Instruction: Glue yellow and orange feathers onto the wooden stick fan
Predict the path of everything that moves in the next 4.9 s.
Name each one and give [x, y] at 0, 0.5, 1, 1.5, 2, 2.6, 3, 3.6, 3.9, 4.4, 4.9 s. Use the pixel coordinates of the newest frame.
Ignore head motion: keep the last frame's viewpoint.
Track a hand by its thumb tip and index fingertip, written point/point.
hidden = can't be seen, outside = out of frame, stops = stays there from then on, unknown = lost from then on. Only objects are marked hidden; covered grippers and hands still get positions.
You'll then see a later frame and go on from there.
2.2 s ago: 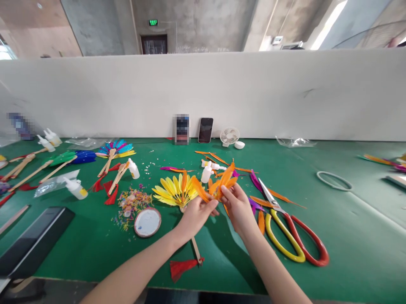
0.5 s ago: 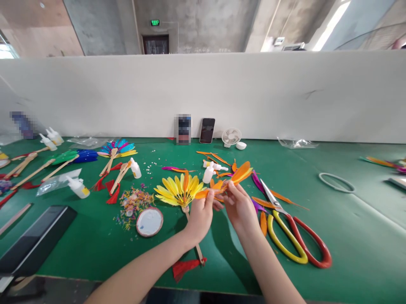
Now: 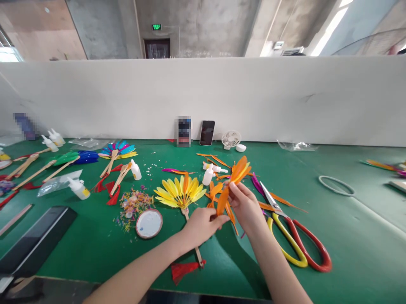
orange feather: hidden hidden hidden [182, 171] [186, 166] [200, 167] [172, 183] [167, 182] [176, 184] [178, 184] [182, 192]
bunch of orange and yellow feathers: [238, 174] [228, 176] [214, 184] [233, 180] [229, 210] [230, 214] [231, 218] stops
orange feather: [223, 201] [223, 227] stops
left hand: [228, 215]/[218, 228] [222, 206]/[217, 207] [210, 195]/[208, 199] [195, 181]/[193, 190] [199, 183]/[194, 184] [203, 195]/[199, 204] [187, 183]/[183, 191] [179, 180]/[180, 183] [175, 179]/[184, 188] [185, 187]/[185, 182] [189, 194]/[190, 195]
right hand: [229, 182]/[226, 183] [219, 189]/[221, 194] [208, 196]/[216, 201] [222, 193]/[224, 200] [235, 211]/[232, 207] [197, 182]/[203, 189] [189, 190]/[189, 198] [204, 178]/[206, 175] [216, 167]/[211, 171] [218, 166]/[216, 172] [217, 169]/[210, 164]

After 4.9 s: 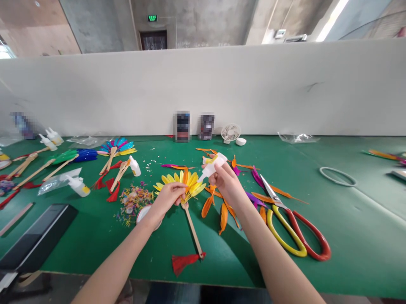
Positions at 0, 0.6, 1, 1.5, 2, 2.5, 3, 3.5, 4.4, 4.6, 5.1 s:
small white glue bottle: [213, 166] [212, 166] [209, 168] [208, 168] [205, 171] [203, 173] stops
orange feather: [181, 187] [187, 192] [187, 197] hidden hidden hidden hidden hidden hidden hidden hidden
left hand: [188, 189]/[189, 189] [189, 191]/[191, 188] [192, 192]/[193, 197] [193, 194]/[195, 193] [190, 195]/[191, 200] [190, 194]/[190, 199] [192, 194]/[188, 201] [192, 194]/[187, 201] [189, 194]/[186, 197] stops
right hand: [216, 163]/[209, 158] [208, 165]/[209, 165] [206, 166]/[203, 170] [206, 168]/[202, 170] [203, 169]/[201, 170] [201, 171]/[200, 172] [200, 172]/[199, 174] [199, 171]/[198, 173] [198, 172]/[198, 172] [202, 170]/[201, 172] [202, 172]/[200, 173]

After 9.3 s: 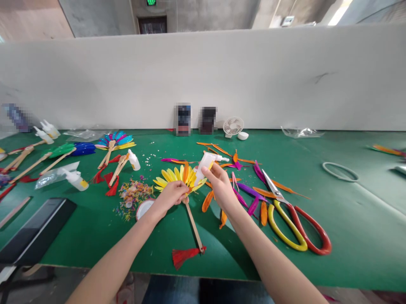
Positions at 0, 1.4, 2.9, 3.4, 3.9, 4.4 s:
small white glue bottle: [205, 165] [206, 167] [222, 162] [214, 162] [228, 160] [217, 157]
left hand: [189, 189]/[185, 192] [190, 189]/[186, 192] [191, 187]/[185, 190] [190, 187]/[186, 191] [187, 179]/[182, 186] [172, 170]/[173, 166]
right hand: [201, 166]/[199, 166] [203, 166]/[202, 164] [219, 158]/[218, 160] [207, 162]/[209, 164] [226, 156]/[226, 158] [221, 149]/[215, 156]

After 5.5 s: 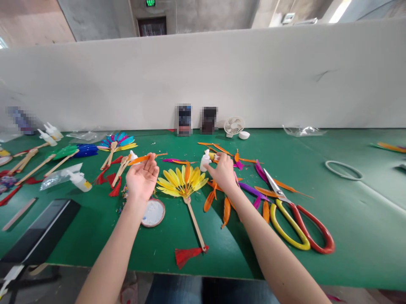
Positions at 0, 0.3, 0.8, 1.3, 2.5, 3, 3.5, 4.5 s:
yellow feather fan with wooden handle and red tassel: [185, 193] [184, 193] [178, 179] [197, 160] [196, 167] [196, 169] stops
orange feather: [143, 159] [142, 157] [117, 155] [160, 199] [178, 148] [178, 152] [179, 153] [180, 157]
left hand: [144, 163]/[147, 155] [149, 157]/[149, 159] [125, 150]/[123, 162] [163, 199]/[162, 203] [177, 144]/[172, 147] [176, 148]/[173, 152] [179, 151]/[176, 148] [178, 146]/[170, 148]
right hand: [206, 162]/[213, 156] [185, 188]/[192, 184] [184, 189]/[183, 179] [194, 174]/[198, 178] [192, 180]/[192, 175] [192, 177]/[193, 178] [194, 174]/[196, 179] [193, 175]/[195, 181]

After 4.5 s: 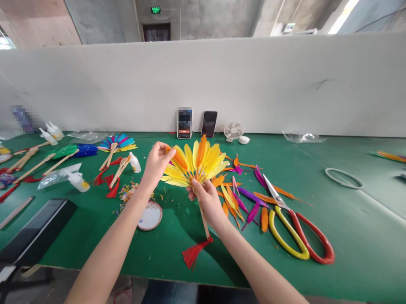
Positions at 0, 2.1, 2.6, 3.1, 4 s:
right hand: [191, 178]/[194, 184] [193, 179]/[194, 183] [192, 179]/[192, 183] [194, 178]/[194, 183] [192, 190]/[193, 186]

